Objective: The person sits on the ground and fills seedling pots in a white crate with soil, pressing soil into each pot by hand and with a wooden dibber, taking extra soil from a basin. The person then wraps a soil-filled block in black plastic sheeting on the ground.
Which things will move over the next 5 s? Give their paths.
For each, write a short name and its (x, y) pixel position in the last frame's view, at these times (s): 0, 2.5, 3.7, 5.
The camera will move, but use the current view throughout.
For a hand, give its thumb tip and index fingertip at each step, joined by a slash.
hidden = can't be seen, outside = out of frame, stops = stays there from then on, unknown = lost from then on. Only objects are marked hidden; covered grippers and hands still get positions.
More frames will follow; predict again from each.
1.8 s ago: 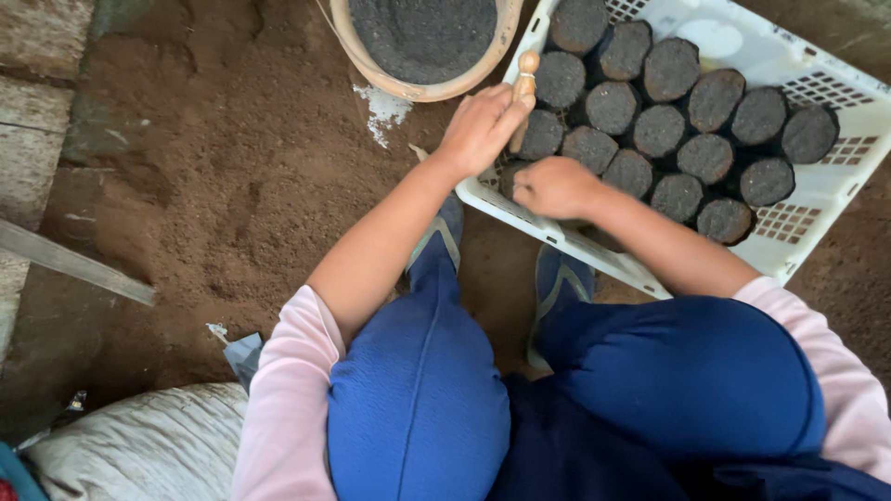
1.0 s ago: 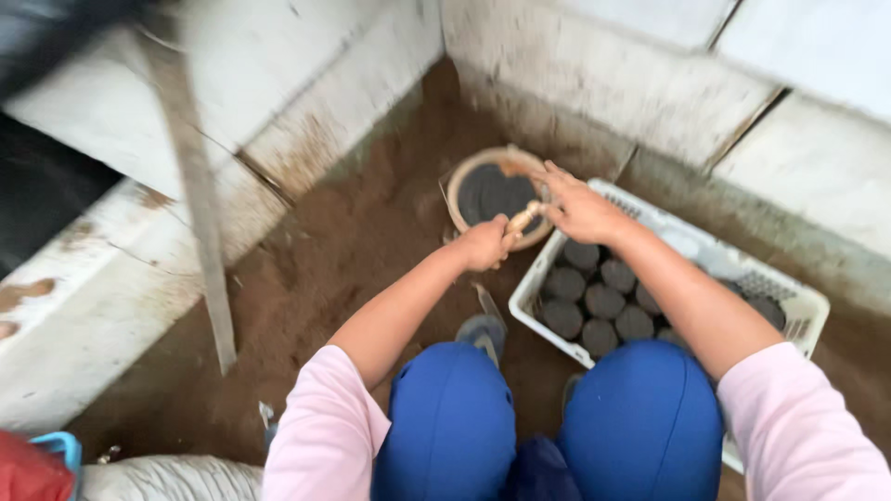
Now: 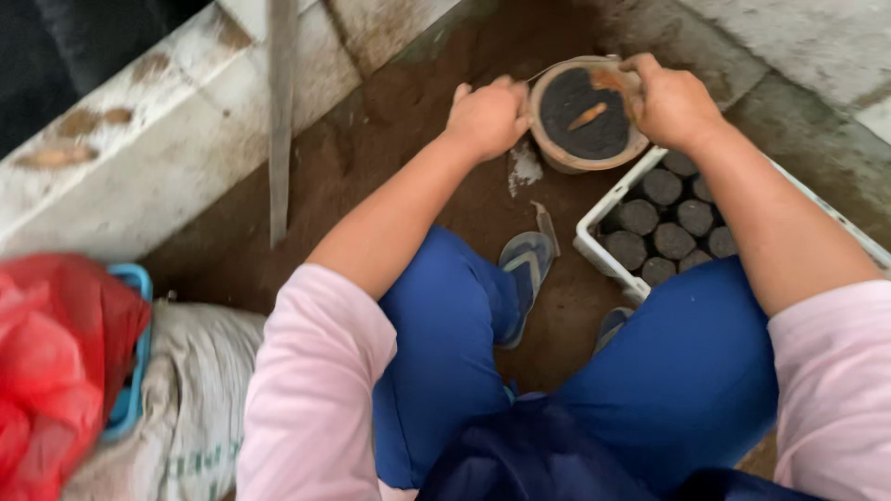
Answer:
black plastic seedling bag: hidden hidden (350, 290) (439, 210)
right hand: (636, 97)/(631, 72) (483, 132)/(475, 126) (433, 234)/(425, 219) (447, 222)/(451, 210)

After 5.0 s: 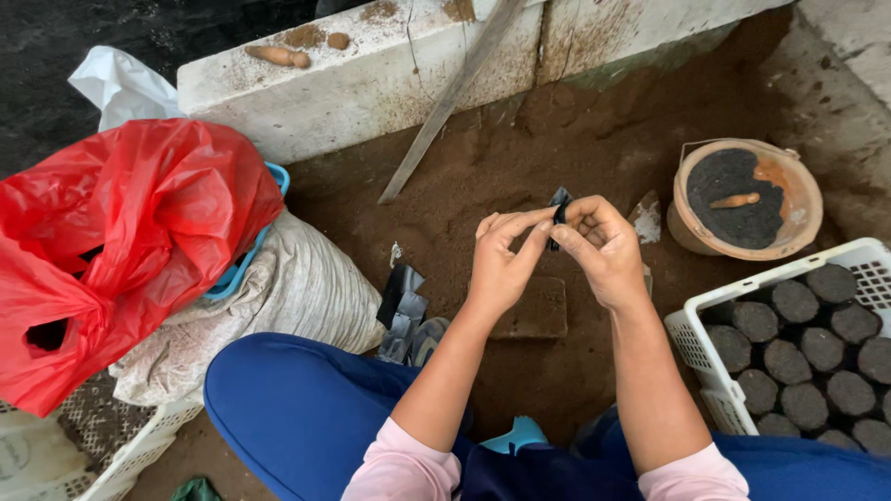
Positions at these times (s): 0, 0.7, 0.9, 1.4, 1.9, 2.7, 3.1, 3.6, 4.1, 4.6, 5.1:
black plastic seedling bag: (558, 216) (535, 207) (529, 218) (523, 223) (540, 222) (550, 237) (528, 233) (546, 221) (536, 242) (538, 245) (527, 250)
left hand: (548, 230)/(553, 214) (511, 220)/(496, 214) (511, 235)/(495, 220) (507, 235)/(493, 217) (514, 225)/(501, 232) (520, 240)/(502, 253) (499, 242)/(492, 249) (518, 245)/(501, 214) (515, 250)/(499, 260) (525, 243)/(509, 250) (507, 253)/(490, 266)
right hand: (560, 230)/(567, 221) (560, 219)/(575, 212) (557, 223)/(573, 201) (559, 236)/(570, 239) (554, 224)/(578, 206) (568, 233)/(578, 248) (542, 236)/(559, 240) (547, 241)/(560, 222) (550, 249)/(561, 260) (550, 244)/(567, 265) (548, 250)/(564, 267)

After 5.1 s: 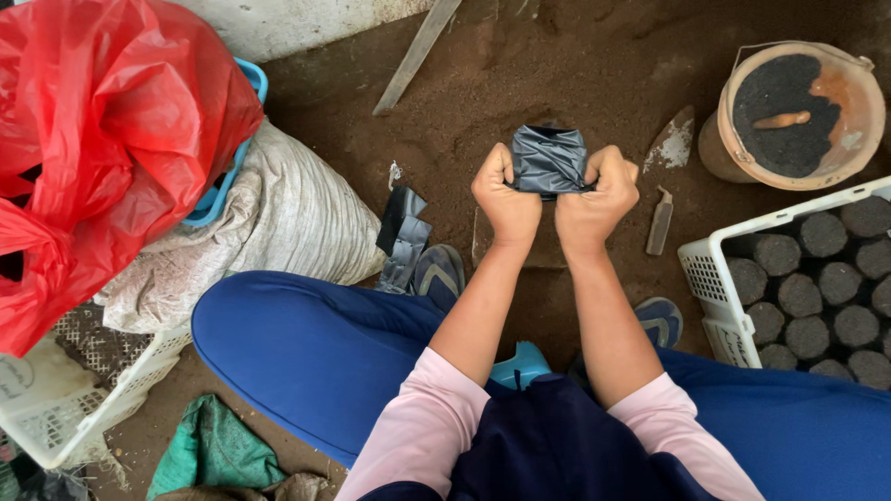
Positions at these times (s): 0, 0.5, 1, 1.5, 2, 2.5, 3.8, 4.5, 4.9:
black plastic seedling bag: (548, 161) (559, 164) (547, 180) (507, 170) (474, 153) (465, 147) (526, 166) (506, 199) (522, 226)
left hand: (525, 166)/(504, 180) (531, 167)/(512, 180) (531, 179)/(522, 169) (486, 173)/(494, 161) (459, 168)/(461, 144) (455, 160)/(450, 137) (514, 184)/(517, 141) (488, 216)/(502, 175) (505, 238)/(521, 205)
right hand: (573, 162)/(590, 182) (577, 161)/(596, 185) (557, 175)/(581, 159) (618, 214)/(606, 221) (615, 104)/(616, 106) (538, 140)/(554, 126) (572, 130)/(555, 129) (524, 168)/(519, 152) (510, 105)/(508, 106)

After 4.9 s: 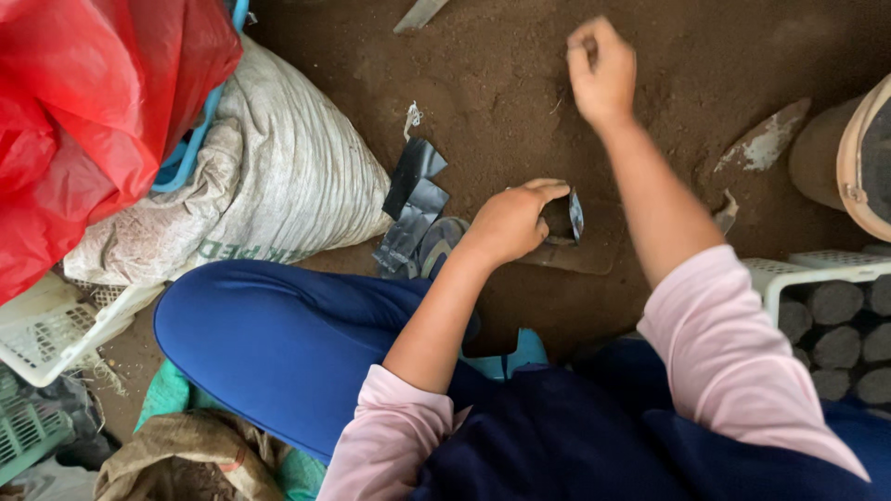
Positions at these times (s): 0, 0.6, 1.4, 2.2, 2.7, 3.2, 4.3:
black plastic seedling bag: (560, 217) (560, 213) (563, 216) (587, 200) (588, 191) (575, 191) (574, 180)
left hand: (537, 228)/(565, 190) (540, 225)/(567, 188) (542, 225)/(569, 187) (565, 218)/(586, 170) (566, 202)/(585, 165) (561, 206)/(572, 163) (535, 142)/(533, 119)
right hand: (580, 43)/(578, 42) (567, 96)/(566, 105) (516, 67)/(515, 48) (631, 107)/(604, 113) (688, 130)/(652, 135) (642, 140)/(628, 152) (561, 170)/(579, 177)

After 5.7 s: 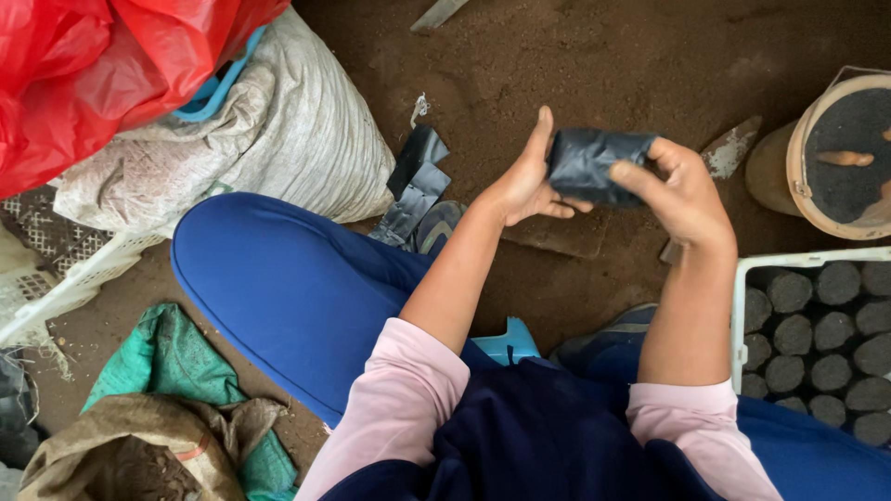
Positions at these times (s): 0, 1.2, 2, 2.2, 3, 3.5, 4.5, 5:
black plastic seedling bag: (600, 167) (611, 171) (563, 213) (563, 213) (563, 213) (570, 204) stops
left hand: (543, 113)/(590, 156) (530, 104)/(606, 112) (521, 118)/(510, 113) (517, 126)/(500, 111) (590, 138)/(586, 117) (555, 178)/(568, 168) (561, 202)/(576, 201) (543, 192)/(566, 182)
right hand: (618, 169)/(614, 156) (612, 162)/(614, 155) (577, 167)/(594, 176) (597, 149)/(607, 145) (643, 115)/(607, 108) (688, 128)/(656, 127) (697, 127)/(659, 119) (671, 127)/(639, 131)

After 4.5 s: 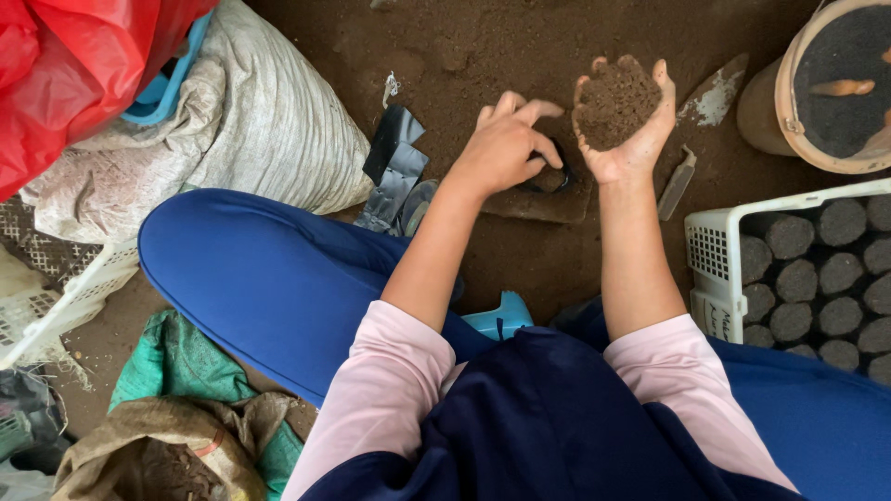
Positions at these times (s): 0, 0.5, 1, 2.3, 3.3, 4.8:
left hand: (539, 165)/(553, 162) (521, 157)/(544, 144) (525, 157)/(539, 141) (494, 133)/(501, 114) (514, 155)/(505, 134) (521, 177)/(513, 179)
right hand: (671, 66)/(630, 63) (640, 69)/(608, 79) (611, 82)/(595, 98) (512, 112)/(541, 95) (612, 73)/(600, 93) (530, 211)/(526, 202)

